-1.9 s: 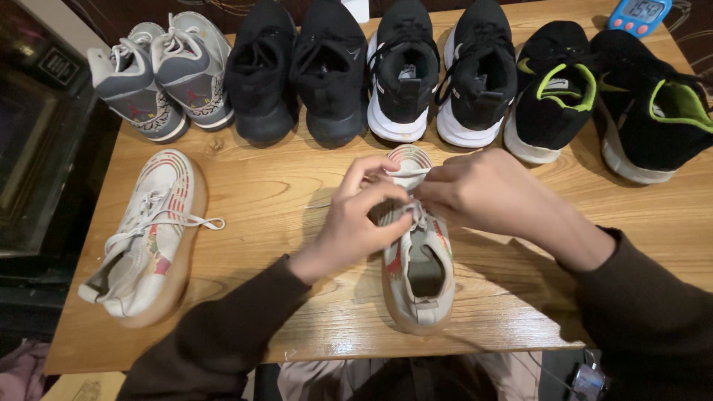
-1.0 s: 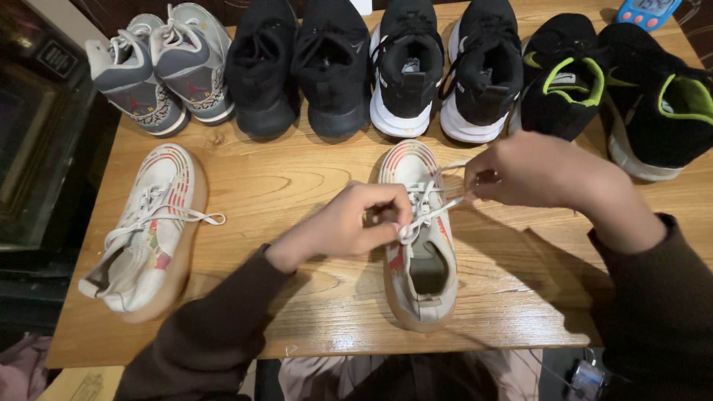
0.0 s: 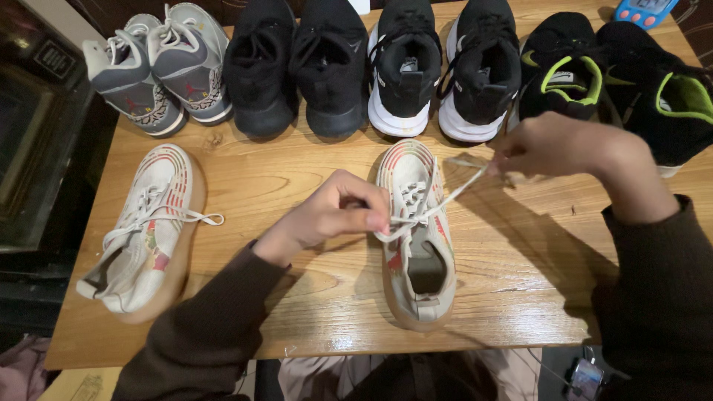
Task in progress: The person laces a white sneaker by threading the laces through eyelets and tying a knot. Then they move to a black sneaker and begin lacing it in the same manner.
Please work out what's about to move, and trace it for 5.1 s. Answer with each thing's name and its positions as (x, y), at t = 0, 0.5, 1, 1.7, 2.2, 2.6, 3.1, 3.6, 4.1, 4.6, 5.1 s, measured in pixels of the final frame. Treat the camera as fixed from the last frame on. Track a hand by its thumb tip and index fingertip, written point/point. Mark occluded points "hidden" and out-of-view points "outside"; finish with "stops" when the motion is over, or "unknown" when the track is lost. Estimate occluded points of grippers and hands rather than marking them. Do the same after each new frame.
left hand: (385, 227)/(383, 235) (377, 230)/(373, 220) (391, 201)/(417, 197) (403, 236)/(423, 236) (401, 225)/(426, 220) (412, 194)/(422, 164) (434, 223)/(438, 209) (426, 216)/(424, 210) (418, 210)/(419, 207) (411, 206)/(412, 203) (413, 219)/(421, 200)
right hand: (490, 168)/(494, 172) (499, 161)/(508, 172) (487, 175)/(493, 177) (504, 177)/(511, 181) (505, 171)/(512, 177) (542, 166)/(536, 169) (561, 123)/(534, 103) (431, 188)/(436, 168) (421, 220)/(434, 192) (423, 217)/(426, 199) (433, 220)/(430, 211)

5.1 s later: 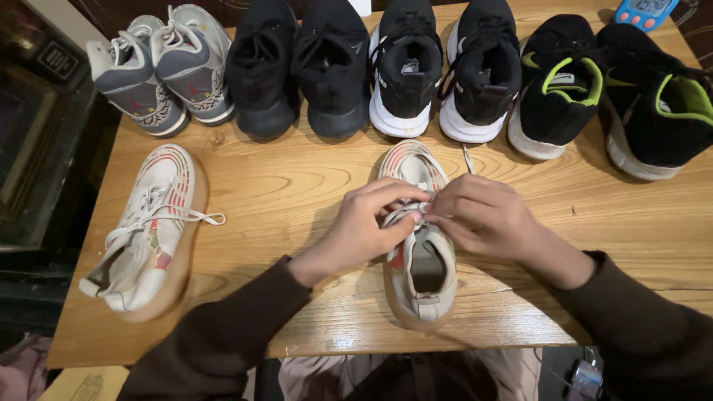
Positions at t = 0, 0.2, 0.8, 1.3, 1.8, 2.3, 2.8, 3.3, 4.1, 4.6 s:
left hand: (414, 218)/(422, 200) (403, 216)/(415, 208) (414, 210)/(424, 198) (389, 251)/(385, 245) (402, 235)/(394, 226) (383, 237)/(393, 241) (357, 211)/(366, 225) (362, 205)/(375, 217) (420, 243)/(419, 258) (416, 247)/(410, 266)
right hand: (434, 219)/(431, 210) (435, 216)/(431, 209) (434, 202)/(431, 201) (458, 212)/(455, 210) (456, 211)/(447, 161) (459, 213)/(448, 170) (459, 213)/(442, 169) (467, 214)/(457, 219) (449, 183)/(454, 191) (457, 178)/(457, 183)

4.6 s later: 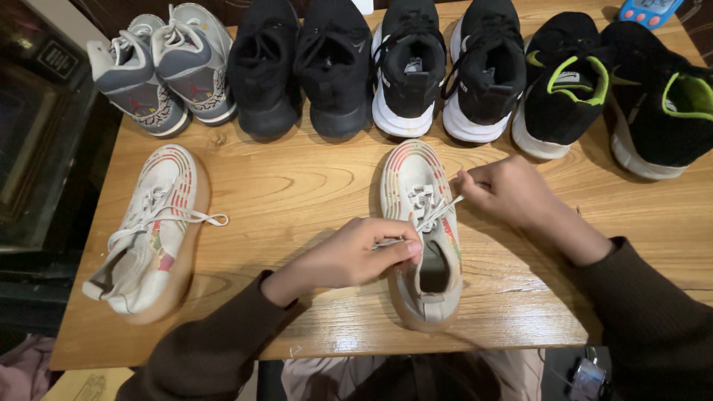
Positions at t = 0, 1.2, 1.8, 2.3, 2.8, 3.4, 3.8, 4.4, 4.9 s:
white sneaker with red stripes: (422, 235) (387, 247) (216, 261) (117, 270) (109, 224) (79, 273) (79, 273) (53, 267) (63, 243)
white sneaker with red stripes: (153, 233) (153, 233) (138, 236) outside (29, 306) (170, 261) (173, 259) (145, 257) (147, 258)
left hand: (419, 248)/(413, 267) (134, 295)/(45, 283) (146, 290)/(78, 276) (28, 349)/outside (87, 390)/outside (191, 320)/(128, 316) (200, 309)/(125, 309) (176, 301)/(77, 301) (142, 322)/(82, 291)
right hand: (460, 178)/(459, 183) (438, 317)/(380, 217) (287, 319)/(230, 235) (183, 326)/(147, 233) (165, 320)/(141, 232) (233, 327)/(223, 228) (221, 327)/(209, 235) (195, 318)/(184, 228) (257, 126)/(247, 57)

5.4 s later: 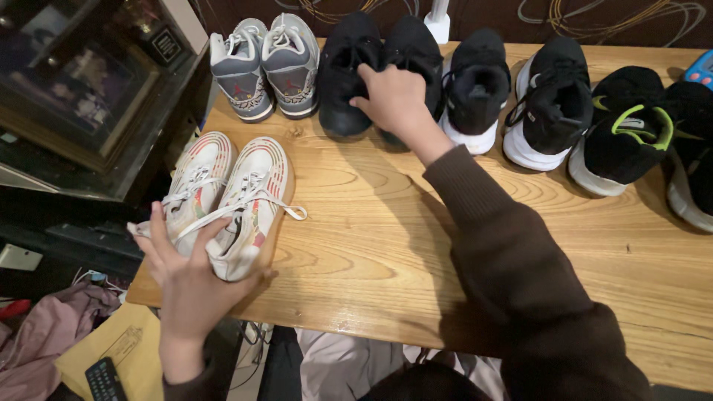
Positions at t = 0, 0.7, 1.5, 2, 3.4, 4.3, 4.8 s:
white sneaker with red stripes: (251, 208) (253, 185) stops
all-black sneaker: (349, 75) (352, 112) (384, 218) (451, 245) (502, 239) (502, 255) (503, 247)
all-black sneaker: (412, 76) (419, 116) (466, 221) (587, 281) (601, 269) (606, 276) (606, 276)
left hand: (273, 268)/(227, 218) (271, 243)/(232, 195) (416, 320)/(394, 241) (461, 316)/(445, 289) (504, 321)/(501, 295) (498, 225)/(494, 216) (459, 191)/(459, 189)
right hand: (352, 104)/(363, 72) (359, 157)/(367, 136) (429, 278)/(422, 238) (548, 321)/(554, 276) (550, 292)/(559, 268) (519, 242)/(517, 234) (520, 248)/(521, 225)

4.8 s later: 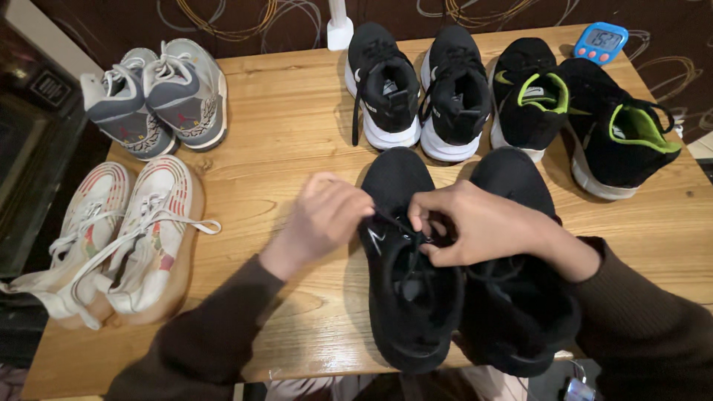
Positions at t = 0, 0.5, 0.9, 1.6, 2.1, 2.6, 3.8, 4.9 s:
left hand: (365, 206)/(363, 205) (227, 128)/(228, 128) (388, 242)/(388, 223) (410, 240)/(404, 225) (369, 185)/(382, 198) (396, 222)/(419, 213) (269, 117)/(273, 116) (398, 240)/(386, 227)
right hand: (429, 255)/(427, 230) (432, 253)/(429, 233) (431, 242)/(421, 229) (459, 169)/(457, 148) (507, 113)/(512, 92) (443, 214)/(440, 189) (426, 246)/(419, 234) (491, 148)/(504, 137)

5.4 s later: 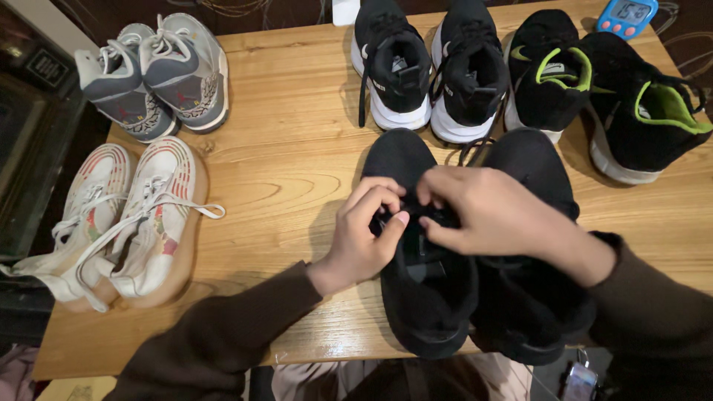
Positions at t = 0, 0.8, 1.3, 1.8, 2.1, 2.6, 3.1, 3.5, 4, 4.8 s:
right hand: (426, 229)/(429, 200) (423, 224)/(421, 206) (432, 195)/(433, 187) (434, 203)/(441, 206) (444, 213)/(451, 212) (482, 198)/(501, 205) (539, 179)/(541, 192) (552, 168)/(564, 186) (532, 159)/(525, 161) (471, 183)/(474, 176)

